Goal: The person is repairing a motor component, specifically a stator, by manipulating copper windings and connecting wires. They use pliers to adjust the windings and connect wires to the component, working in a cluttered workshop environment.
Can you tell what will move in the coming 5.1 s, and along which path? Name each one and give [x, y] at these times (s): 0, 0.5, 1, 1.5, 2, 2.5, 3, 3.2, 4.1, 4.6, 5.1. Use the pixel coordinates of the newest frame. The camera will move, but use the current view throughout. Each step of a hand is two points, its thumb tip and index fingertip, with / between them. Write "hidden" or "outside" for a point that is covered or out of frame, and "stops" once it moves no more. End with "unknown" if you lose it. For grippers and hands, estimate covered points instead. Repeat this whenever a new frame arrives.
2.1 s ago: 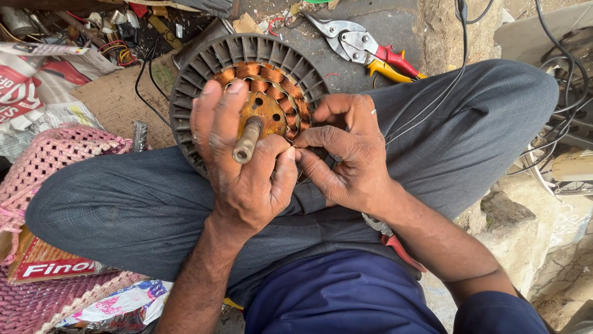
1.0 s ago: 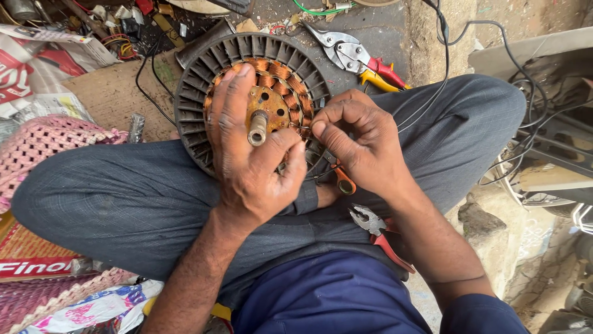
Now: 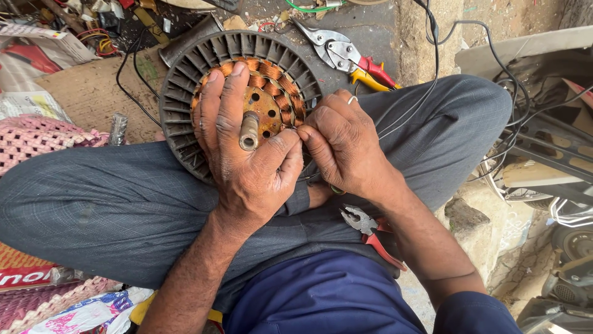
left hand: [298, 132]/[290, 138] [298, 136]/[291, 145] [296, 139]/[289, 148] [294, 143]/[289, 151] [292, 142]/[289, 149] [300, 141]/[293, 142] [297, 142]/[290, 141] [296, 142]/[291, 143] [290, 140]/[281, 137] [286, 136]/[274, 137] [290, 138]/[283, 138]
right hand: [301, 133]/[308, 128] [309, 137]/[311, 132] [300, 130]/[315, 138] [301, 141]/[306, 135] [305, 141]/[308, 136] [310, 135]/[312, 131] [305, 138]/[311, 136] [306, 142]/[311, 139] [290, 142]/[287, 126] [289, 135]/[289, 122] [305, 141]/[305, 124]

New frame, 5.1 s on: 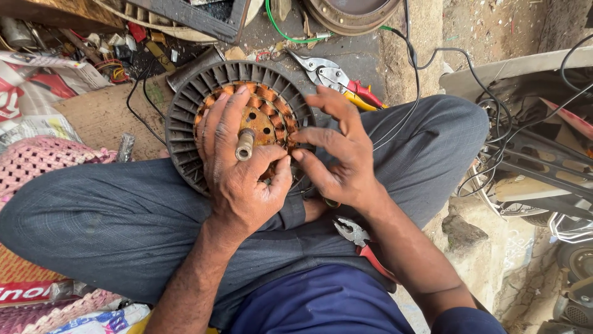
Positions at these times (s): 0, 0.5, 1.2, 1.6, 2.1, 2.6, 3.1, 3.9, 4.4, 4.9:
left hand: [284, 153]/[277, 152] [285, 156]/[280, 152] [281, 151]/[285, 137] [286, 147]/[282, 138] [286, 144]/[278, 142] stops
right hand: [298, 155]/[297, 139] [300, 155]/[303, 149] [297, 154]/[298, 150] [295, 164]/[295, 147] [293, 158]/[295, 145] [303, 146]/[302, 146] [295, 159]/[295, 149] [292, 154]/[292, 143] [319, 133]/[318, 132] [291, 142]/[301, 141]

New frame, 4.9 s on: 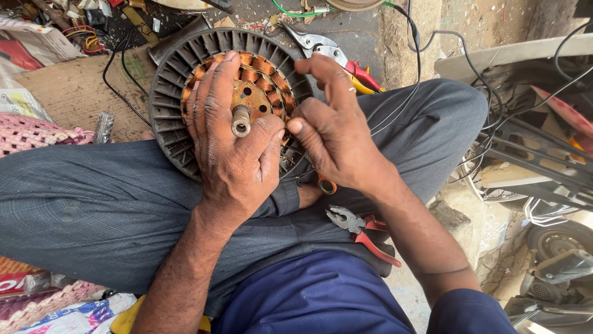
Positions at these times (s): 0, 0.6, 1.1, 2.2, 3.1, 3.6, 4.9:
copper-wound stator with shaft: [240, 103] [241, 106] [241, 106] [241, 107] [244, 92] [238, 93] [243, 104]
left hand: [281, 125]/[276, 121] [288, 136]/[277, 132] [288, 138]/[283, 140] [283, 134]/[286, 130] [267, 110]/[264, 98] [270, 128]/[267, 119] [284, 139]/[279, 137]
right hand: [289, 125]/[299, 124] [290, 132]/[292, 131] [295, 138]/[296, 138] [288, 137]/[295, 131] [275, 129]/[280, 124] [288, 132]/[290, 125] [292, 138]/[298, 134]

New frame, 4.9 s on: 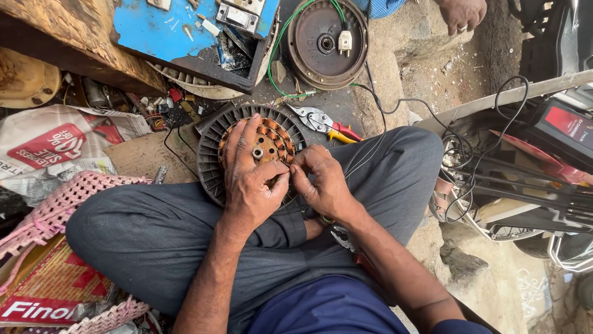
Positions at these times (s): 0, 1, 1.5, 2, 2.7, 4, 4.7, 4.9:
left hand: [288, 172]/[284, 170] [288, 170]/[280, 168] [278, 167]/[273, 167] [278, 166]/[271, 166] [280, 173]/[277, 170] [275, 162]/[274, 149] [266, 163]/[259, 166] [272, 166]/[267, 158]
right hand: [293, 170]/[297, 168] [292, 169]/[282, 157] [284, 170]/[284, 161] [286, 159]/[286, 154] [283, 166]/[283, 158] [291, 167]/[290, 152] [281, 169]/[279, 156] [280, 171]/[279, 157]

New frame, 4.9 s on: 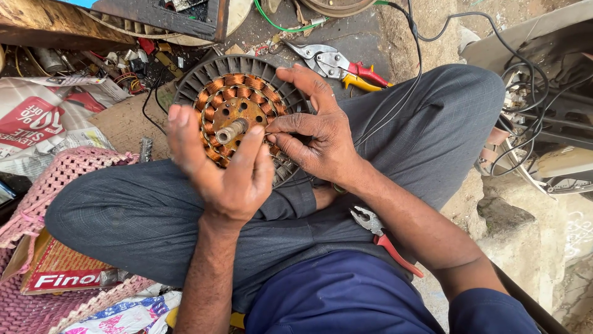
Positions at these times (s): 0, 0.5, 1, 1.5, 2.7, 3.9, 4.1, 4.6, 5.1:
copper-wound stator with shaft: [240, 119] [240, 118] [239, 118] [240, 118] [227, 138] [234, 149] [251, 166] [259, 155] [267, 154]
left hand: [261, 142]/[253, 133] [250, 134]/[248, 135] [259, 137]/[254, 134] [258, 133]/[258, 129] [252, 156]/[169, 64] [185, 87]/[210, 121] [215, 108]/[227, 133] [157, 148]/[207, 108] [217, 129]/[236, 112]
right hand: [274, 143]/[270, 127] [271, 147]/[269, 131] [272, 144]/[269, 130] [272, 142]/[269, 130] [352, 91]/[362, 53] [317, 136]/[325, 77] [326, 134]/[237, 128] [299, 110]/[226, 126] [307, 112]/[240, 118]

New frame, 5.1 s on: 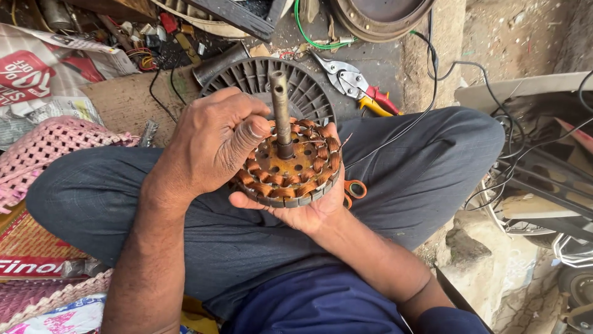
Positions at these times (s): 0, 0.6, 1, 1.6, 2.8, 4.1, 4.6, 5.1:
copper-wound stator with shaft: [286, 161] [295, 168] [298, 172] [310, 202] [294, 166] [255, 131] [271, 127] [269, 123]
left hand: [261, 130]/[265, 114] [224, 124]/[255, 108] [213, 155]/[249, 117] [185, 125]/[231, 101] [303, 229]/[306, 115] [237, 113]/[248, 76] [313, 134]/[290, 68] outside/[97, 10]
right hand: [333, 126]/[268, 120] [328, 119]/[247, 126] [314, 121]/[245, 142] [345, 142]/[260, 168] [339, 122]/[287, 121] [435, 196]/[348, 165] [406, 175]/[344, 155] [352, 152]/[352, 128]

